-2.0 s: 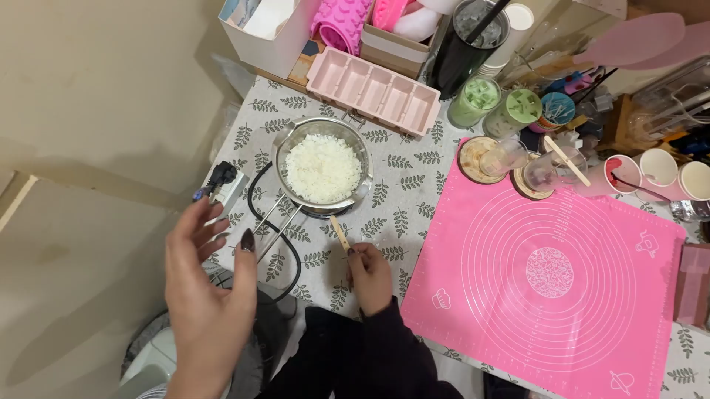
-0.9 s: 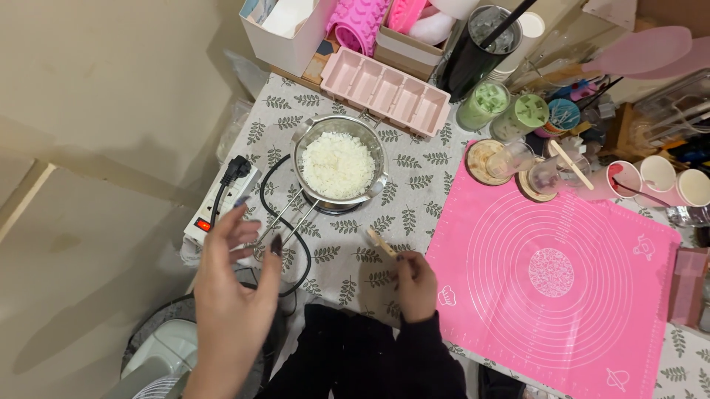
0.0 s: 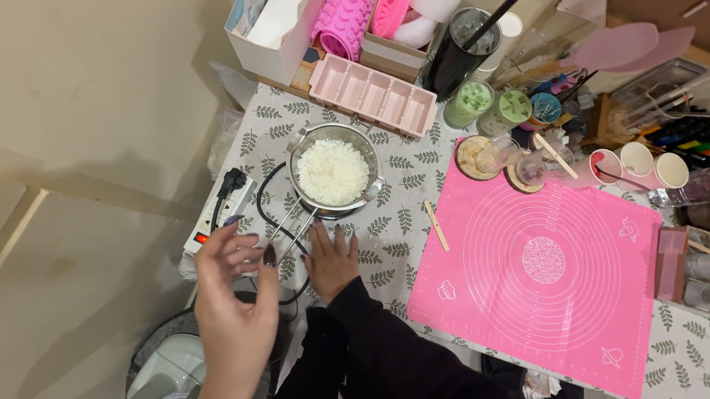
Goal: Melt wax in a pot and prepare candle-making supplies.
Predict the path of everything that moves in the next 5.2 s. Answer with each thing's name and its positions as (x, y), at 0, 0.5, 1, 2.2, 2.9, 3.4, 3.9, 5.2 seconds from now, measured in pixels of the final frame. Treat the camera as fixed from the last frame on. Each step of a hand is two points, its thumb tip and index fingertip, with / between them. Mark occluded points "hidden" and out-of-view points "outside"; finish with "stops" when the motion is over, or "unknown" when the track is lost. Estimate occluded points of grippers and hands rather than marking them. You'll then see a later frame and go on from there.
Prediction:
left hand: (268, 264)/(232, 226) (261, 265)/(227, 226) (264, 268)/(231, 227) (271, 266)/(238, 224) (274, 271)/(241, 227) (283, 276)/(249, 232) (280, 284)/(248, 239) (330, 263)/(305, 216)
right hand: (305, 256)/(313, 229) (357, 276)/(369, 250) (357, 268)/(367, 240) (392, 251)/(389, 238) (386, 260)/(389, 237) (388, 253)/(391, 243) (388, 250)/(388, 242) (480, 274)/(483, 271)

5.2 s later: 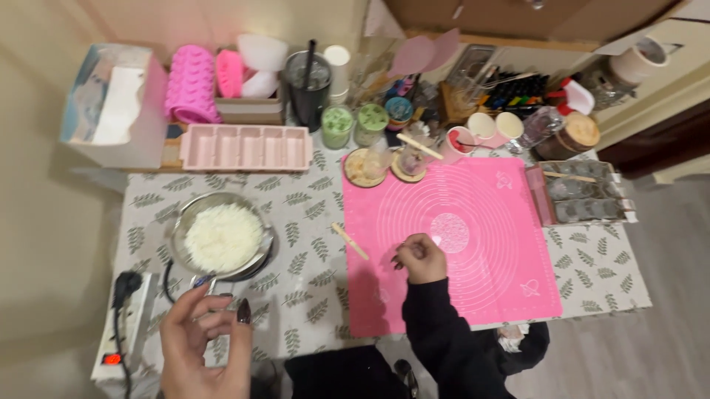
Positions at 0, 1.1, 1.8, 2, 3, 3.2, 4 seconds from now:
left hand: (245, 316)/(199, 287) (174, 300)/(111, 279) (120, 367)/(50, 355) (126, 394)/(63, 389) (182, 368)/(118, 347) (186, 366)/(123, 345) (188, 365)/(125, 346)
right hand: (401, 251)/(403, 248) (472, 220)/(475, 217) (306, 299)/(302, 285) (297, 301)/(295, 270) (313, 280)/(311, 266) (317, 277)/(311, 270) (323, 233)/(319, 225)

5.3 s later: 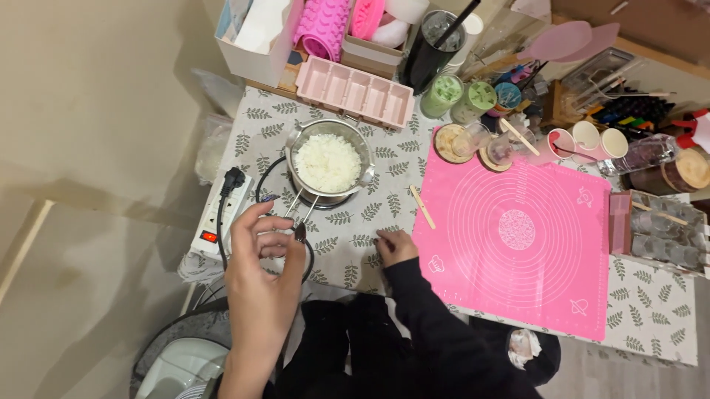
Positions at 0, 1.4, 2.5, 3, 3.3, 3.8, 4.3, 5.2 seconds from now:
left hand: (298, 243)/(267, 205) (294, 260)/(265, 222) (289, 266)/(262, 229) (291, 267)/(264, 231) (307, 261)/(284, 225) (353, 254)/(335, 215) (345, 255)/(327, 218) (307, 264)/(283, 227)
right hand: (380, 239)/(379, 232) (374, 236)/(376, 233) (397, 162)/(400, 158) (367, 154)/(371, 147) (482, 201)/(479, 197) (445, 246)/(447, 239) (441, 246)/(442, 240) (411, 161)/(411, 159)

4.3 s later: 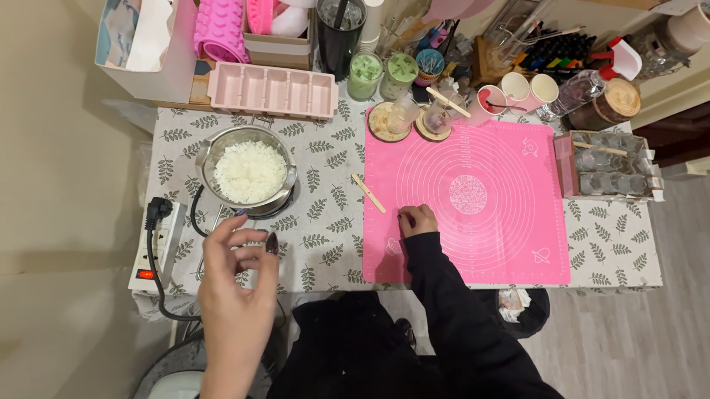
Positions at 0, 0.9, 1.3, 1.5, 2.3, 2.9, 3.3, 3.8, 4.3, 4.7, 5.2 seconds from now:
wooden craft stick: (369, 193) (369, 193) (369, 193) (369, 193) (369, 184) (360, 200) (412, 148) (445, 101) (425, 79) (458, 73) (476, 49)
left hand: (268, 253)/(240, 220) (225, 273)/(188, 241) (179, 281)/(137, 250) (164, 272)/(126, 241) (209, 229)/(183, 206) (273, 197)/(245, 175) (446, 178)/(430, 154) (545, 170)/(526, 133) (537, 172)/(527, 155) (469, 179)/(455, 169) (544, 165)/(537, 126)
right hand: (401, 217)/(401, 211) (348, 139)/(347, 137) (251, 159)/(257, 151) (253, 161)/(256, 155) (386, 202)/(389, 199) (367, 201)/(372, 198) (422, 159)/(418, 162) (449, 113)/(443, 117) (446, 94)/(439, 95) (455, 80)/(452, 78) (468, 74)/(461, 74)

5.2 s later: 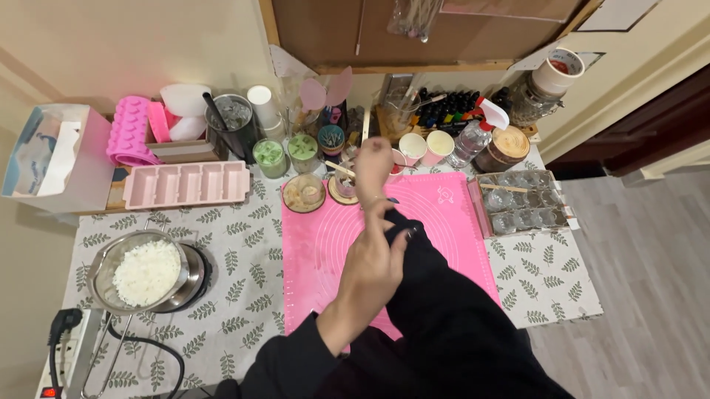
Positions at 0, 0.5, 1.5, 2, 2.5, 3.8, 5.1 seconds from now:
wooden craft stick: (366, 126) (379, 126) (399, 124) (399, 120) (461, 143) hidden hidden
left hand: (404, 234)/(387, 203) (431, 223)/(416, 189) (466, 237)/(465, 192) (359, 186)/(350, 166) (325, 176)/(319, 167) (315, 189)/(309, 174) (218, 136)/(199, 136)
right hand: (367, 147)/(362, 147) (351, 145)/(349, 139) (409, 128)/(405, 127) (402, 122)/(399, 124) (485, 146)/(483, 141) (436, 139)/(444, 124) (275, 232)/(260, 227)

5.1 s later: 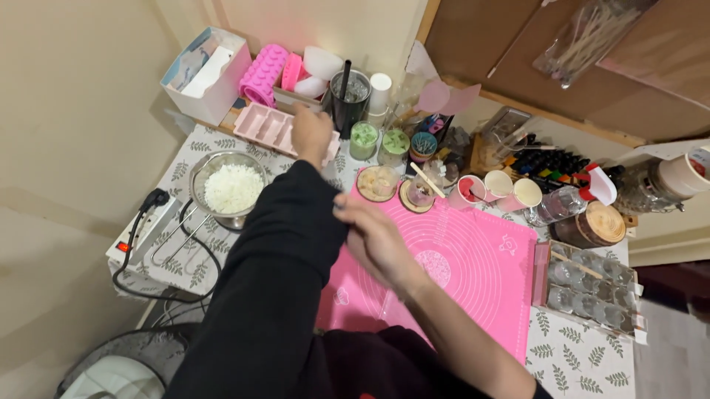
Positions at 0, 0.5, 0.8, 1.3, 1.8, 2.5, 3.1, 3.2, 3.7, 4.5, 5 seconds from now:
pink silicone spatula with wooden handle: (422, 107) (422, 107) (422, 107) (422, 107) (422, 107) (422, 107) (401, 189) (370, 231) (296, 231) (289, 239) (278, 243)
small clear glass jar: (384, 181) (384, 181) (384, 181) (384, 181) (384, 181) (384, 181) (384, 181) (384, 181) (384, 181) (377, 173) (368, 164)
left hand: (321, 111)/(306, 105) (310, 94)/(293, 90) (277, 49)/(279, 55) (254, 144)/(242, 135) (209, 249)/(174, 214) (219, 215)/(186, 163) (335, 235)/(340, 204) (369, 258)/(371, 224) (310, 245)/(317, 237) (292, 250)/(302, 239) (284, 255)/(291, 246)
right hand: (345, 212)/(334, 201) (341, 250)/(351, 280) (327, 301)/(344, 328) (362, 177)/(345, 188) (363, 172)/(357, 173) (461, 112)/(460, 114) (424, 174)/(419, 172) (379, 195)/(371, 192) (370, 209)/(394, 197) (366, 184)/(393, 174) (349, 192)/(388, 170)

